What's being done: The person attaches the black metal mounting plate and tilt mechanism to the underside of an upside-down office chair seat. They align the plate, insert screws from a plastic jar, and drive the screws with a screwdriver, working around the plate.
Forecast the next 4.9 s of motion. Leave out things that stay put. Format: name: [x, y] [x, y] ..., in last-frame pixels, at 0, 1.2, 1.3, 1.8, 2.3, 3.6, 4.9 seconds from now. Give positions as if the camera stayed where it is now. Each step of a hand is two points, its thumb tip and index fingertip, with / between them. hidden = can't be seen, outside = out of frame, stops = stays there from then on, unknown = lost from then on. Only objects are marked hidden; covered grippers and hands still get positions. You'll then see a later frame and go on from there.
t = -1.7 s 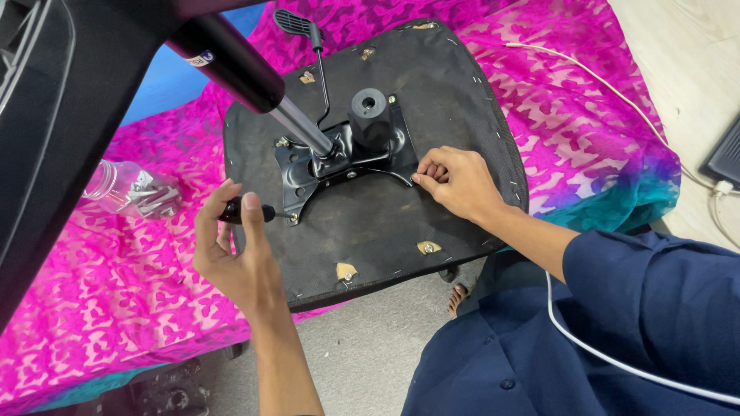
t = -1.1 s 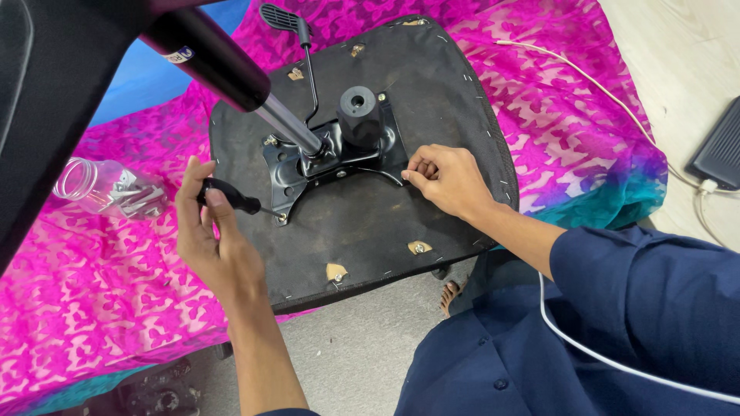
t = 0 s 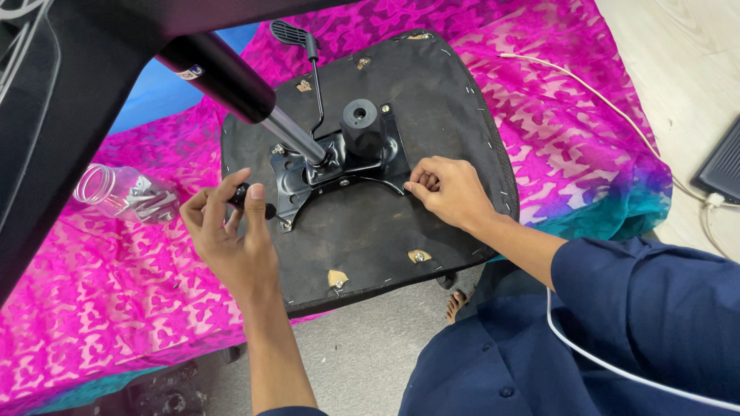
black-handled screwdriver: [254, 205] [243, 208] [241, 211] [246, 211] [241, 209] [244, 216] [252, 209]
left hand: [259, 185]/[246, 174] [213, 194]/[216, 173] [204, 200]/[221, 184] [242, 188]/[235, 190] [215, 199]/[215, 181] [218, 212]/[215, 194] [257, 189]/[251, 186]

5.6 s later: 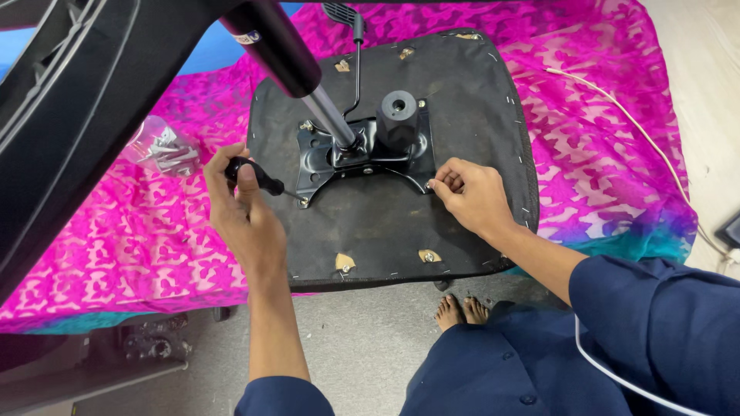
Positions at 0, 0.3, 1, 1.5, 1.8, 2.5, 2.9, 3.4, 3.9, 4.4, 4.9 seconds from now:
black-handled screwdriver: [264, 181] [255, 188] [255, 184] [254, 178] [264, 186] [264, 184] [264, 187] [272, 183] [275, 190] [274, 188] [286, 185]
left hand: [246, 161]/[242, 147] [224, 175]/[232, 165] [235, 156]/[233, 150] [231, 153]/[228, 129] [259, 169]/[257, 157] [250, 165]/[236, 147] [232, 169]/[228, 144] [245, 165]/[239, 143] [260, 164]/[251, 160] [251, 172]/[247, 162] [276, 169]/[267, 156]

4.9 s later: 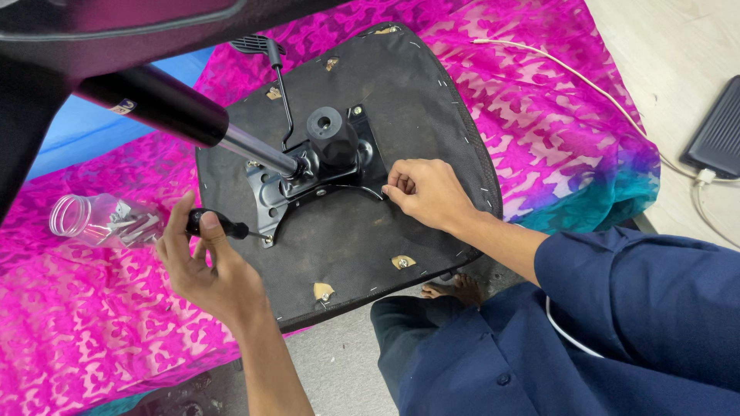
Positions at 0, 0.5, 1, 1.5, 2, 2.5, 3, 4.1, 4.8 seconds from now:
black-handled screwdriver: [227, 226] [232, 225] [224, 230] [232, 230] [233, 226] [225, 232] [217, 240] [232, 218] [227, 216]
left hand: [209, 214]/[197, 203] [224, 202]/[213, 200] [185, 217]/[189, 199] [216, 205]/[212, 200] [219, 197]/[217, 197] [190, 222]/[181, 199] [191, 219]/[181, 220] [224, 193]/[209, 183] [220, 189]/[206, 183]

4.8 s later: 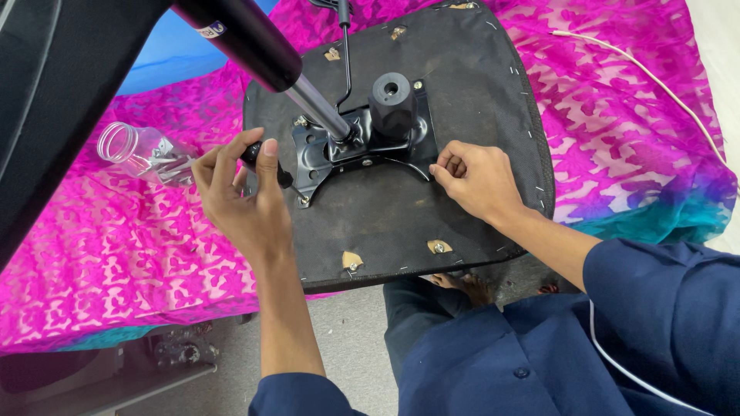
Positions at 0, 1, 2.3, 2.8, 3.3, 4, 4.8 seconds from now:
black-handled screwdriver: [273, 170] [256, 178] [277, 192] [272, 189] [269, 182] [255, 189] [258, 183]
left hand: [271, 141]/[258, 134] [216, 164]/[210, 132] [265, 182]/[263, 167] [257, 166]/[240, 152] [247, 165]/[249, 149] [219, 176]/[210, 146] [241, 169]/[226, 144]

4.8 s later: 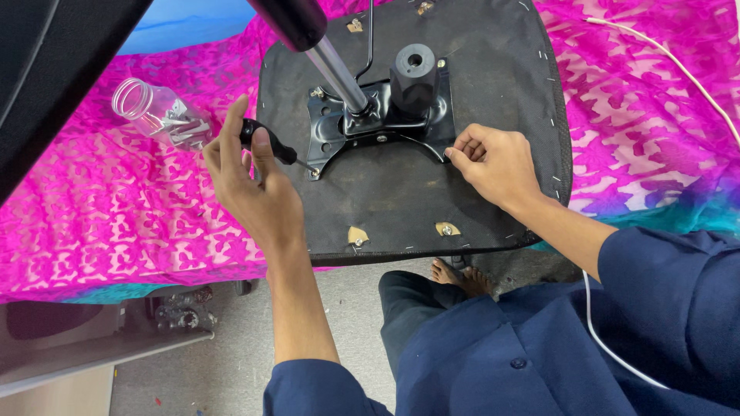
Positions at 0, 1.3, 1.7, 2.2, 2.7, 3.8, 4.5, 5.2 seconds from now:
left hand: [260, 133]/[248, 105] [253, 130]/[245, 111] [256, 127]/[243, 109] [245, 144]/[247, 115] [268, 136]/[270, 118] [290, 122]/[272, 110] [270, 127]/[265, 113] [257, 123]/[255, 118]

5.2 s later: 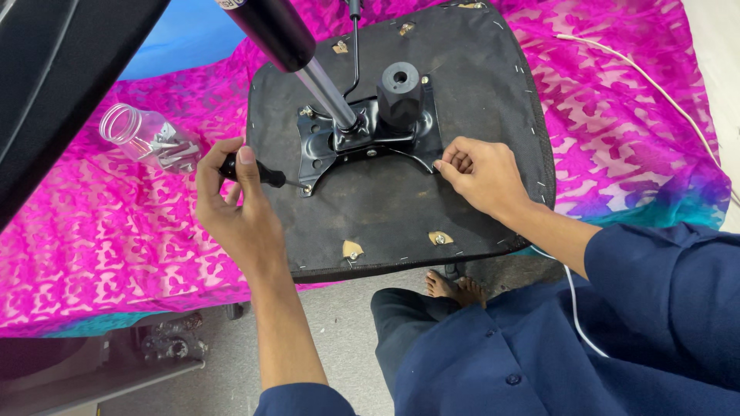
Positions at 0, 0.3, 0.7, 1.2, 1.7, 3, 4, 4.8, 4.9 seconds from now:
black-handled screwdriver: [261, 173] [264, 172] [272, 171] [271, 177] [258, 177] [278, 194] [184, 256] [147, 277] [147, 271]
left hand: [246, 148]/[243, 143] [244, 147]/[244, 141] [260, 150]/[254, 135] [255, 162]/[247, 148] [226, 161]/[216, 138] [238, 152]/[225, 133] [157, 227]/[141, 199] [138, 265]/[124, 233] [138, 262]/[126, 231]
right hand: [438, 165]/[447, 167] [438, 166]/[447, 167] [438, 167]/[449, 167] [439, 166]/[449, 169] [439, 168]/[450, 170] [318, 236]/[315, 194] [171, 289]/[197, 233] [132, 290]/[146, 239] [133, 282]/[148, 237]

